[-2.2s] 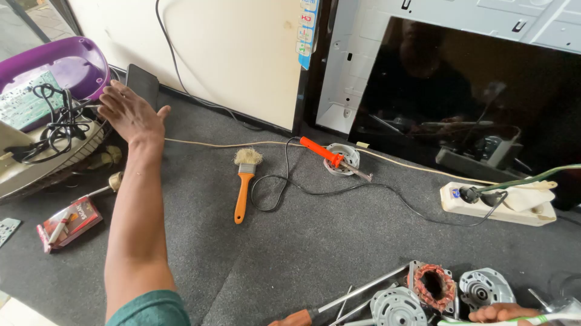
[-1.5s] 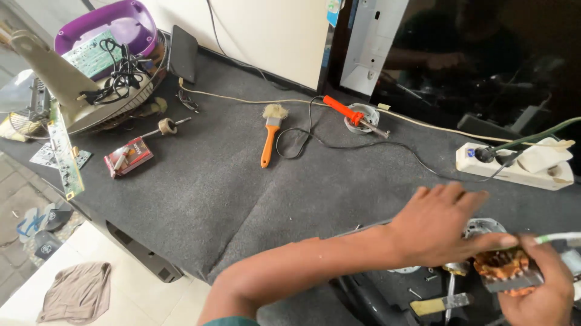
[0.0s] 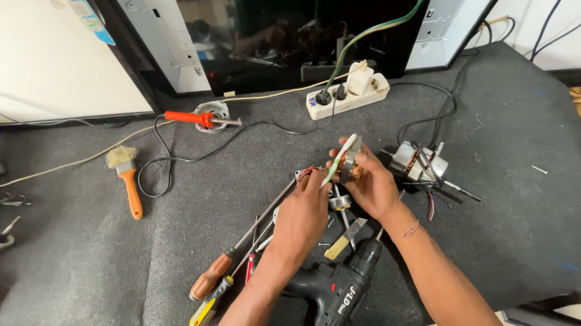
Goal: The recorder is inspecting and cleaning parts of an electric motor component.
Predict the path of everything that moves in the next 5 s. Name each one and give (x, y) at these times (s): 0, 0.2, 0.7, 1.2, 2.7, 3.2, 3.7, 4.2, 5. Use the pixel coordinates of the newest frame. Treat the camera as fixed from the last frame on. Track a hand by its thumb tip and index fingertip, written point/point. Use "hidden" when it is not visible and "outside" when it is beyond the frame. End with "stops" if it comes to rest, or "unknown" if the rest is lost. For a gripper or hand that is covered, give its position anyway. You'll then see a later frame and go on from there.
green and white toothbrush: (333, 168) (332, 183) (338, 194) (350, 202) (342, 181) (351, 206) (333, 212) (319, 208) (328, 210)
stator with orange copper windings: (350, 161) (351, 166) (347, 164) (355, 165) (354, 170) (355, 177) (351, 180) stops
left hand: (325, 191)/(327, 181) (323, 205)/(321, 198) (329, 221)/(324, 201) (348, 229)/(339, 209) (340, 209)/(336, 196) (346, 224)/(345, 218) (324, 228)/(321, 215) (311, 232)/(310, 214) (319, 229)/(314, 215)
right hand: (363, 154)/(343, 143) (362, 162)/(346, 147) (363, 156)/(342, 147) (369, 154)/(348, 149) (370, 148)/(345, 153) (368, 153)/(348, 160) (359, 161)/(337, 158) stops

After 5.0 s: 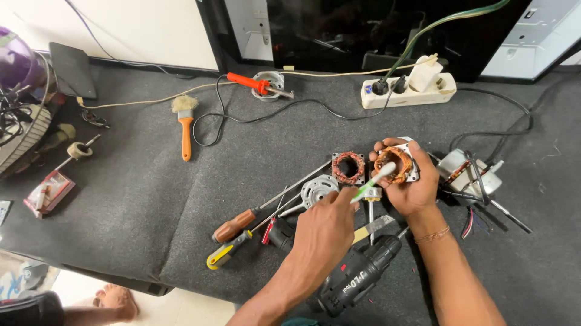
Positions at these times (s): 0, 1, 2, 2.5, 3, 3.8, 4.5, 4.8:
green and white toothbrush: (365, 188) (369, 182) (491, 274) hidden hidden (378, 164) (348, 182) (406, 229)
stator with orange copper windings: (396, 165) (391, 163) (415, 154) (436, 156) (409, 154) (400, 159) (403, 154) (401, 152)
left hand: (351, 204)/(350, 190) (358, 207)/(355, 195) (461, 316)/(454, 299) unknown
right hand: (414, 146)/(390, 142) (406, 149)/(389, 140) (435, 137)/(413, 133) (462, 143)/(437, 136) (433, 137)/(407, 130) (416, 144)/(395, 138) (420, 140)/(397, 136) (422, 141)/(395, 130)

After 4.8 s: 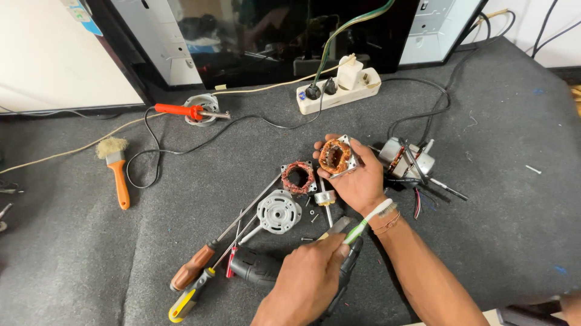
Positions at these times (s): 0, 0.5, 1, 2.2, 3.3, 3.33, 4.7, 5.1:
green and white toothbrush: (358, 230) (294, 206) (259, 190) (264, 194) (264, 197) (263, 198) (313, 162) (322, 170)
stator with orange copper windings: (338, 157) (339, 153) (393, 128) (335, 161) (335, 173) stops
metal rotor with shaft: (325, 198) (325, 198) (325, 198) (325, 198) (325, 202) (325, 202) (356, 169) (355, 167)
left hand: (333, 244)/(337, 228) (290, 233)/(298, 227) (259, 212)/(255, 211) (263, 212)/(258, 211) (263, 216)/(263, 217) (263, 216)/(263, 216) (305, 177)/(308, 162) (307, 177)/(311, 161)
right hand: (353, 142)/(327, 137) (357, 140)/(330, 133) (416, 129)/(392, 101) (323, 179)/(331, 137) (319, 211)/(325, 180) (319, 211)/(325, 181) (360, 166)/(341, 136) (361, 165)/(343, 138)

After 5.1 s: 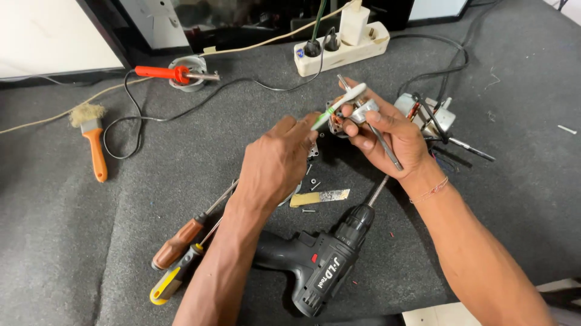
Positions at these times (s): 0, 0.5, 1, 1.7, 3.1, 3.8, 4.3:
green and white toothbrush: (325, 117) (324, 119) (330, 122) (286, 124) (256, 144) stops
metal rotor with shaft: (366, 113) (364, 109) (362, 109) (385, 102) (359, 120) (351, 126) (351, 129)
left hand: (306, 127)/(310, 109) (308, 135)/(311, 115) (316, 139)/(321, 119) (279, 131)/(271, 136) (332, 160)/(335, 136) (329, 158)/(336, 156) (332, 161)/(341, 158)
right hand: (372, 112)/(349, 84) (381, 101)/(351, 78) (383, 94)/(345, 84) (407, 88)/(364, 76) (377, 107)/(338, 101) (366, 105)/(338, 115) (367, 107)/(338, 119)

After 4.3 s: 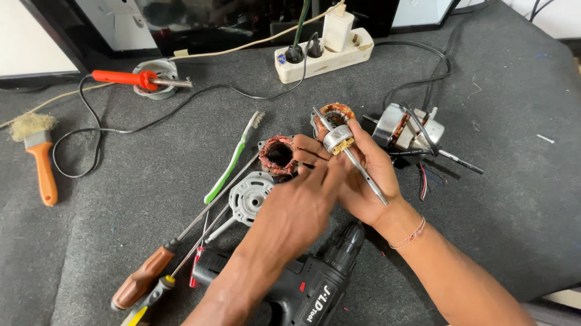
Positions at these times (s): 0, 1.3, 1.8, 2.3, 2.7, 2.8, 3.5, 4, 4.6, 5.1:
metal rotor with shaft: (339, 140) (346, 143) (347, 145) (346, 147) (348, 147) (347, 146) (344, 139) (361, 129) (355, 133) (347, 145)
left hand: (319, 176)/(328, 171) (330, 193)/(335, 176) (333, 190)/(340, 169) (322, 189)/(335, 167) (326, 184)/(340, 183) (324, 181)/(335, 176) (320, 169)/(317, 166) (324, 171)/(321, 168) (322, 171)/(312, 171) (328, 187)/(336, 166)
right hand: (355, 117)/(324, 130) (367, 118)/(322, 129) (370, 114)/(325, 132) (359, 122)/(328, 137) (359, 118)/(335, 134) (358, 119)/(333, 134) (351, 146)/(326, 120) (369, 134)/(344, 102) (374, 126)/(339, 95) (364, 124)/(331, 109)

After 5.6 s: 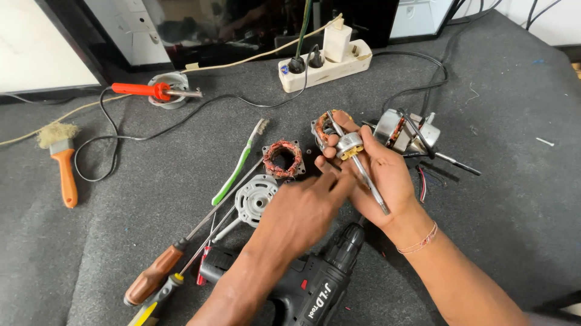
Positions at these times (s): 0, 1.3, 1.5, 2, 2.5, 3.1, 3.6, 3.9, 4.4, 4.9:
left hand: (337, 198)/(346, 175) (335, 195)/(348, 170) (353, 214)/(364, 197) (337, 188)/(343, 168) (341, 195)/(346, 186) (333, 189)/(337, 176) (339, 200)/(345, 185) (338, 191)/(343, 194) (336, 187)/(347, 192) (328, 177)/(336, 185)
right hand: (365, 126)/(335, 114) (370, 125)/(329, 121) (367, 126)/(329, 124) (367, 125)/(331, 128) (360, 130)/(330, 133) (364, 130)/(336, 132) stops

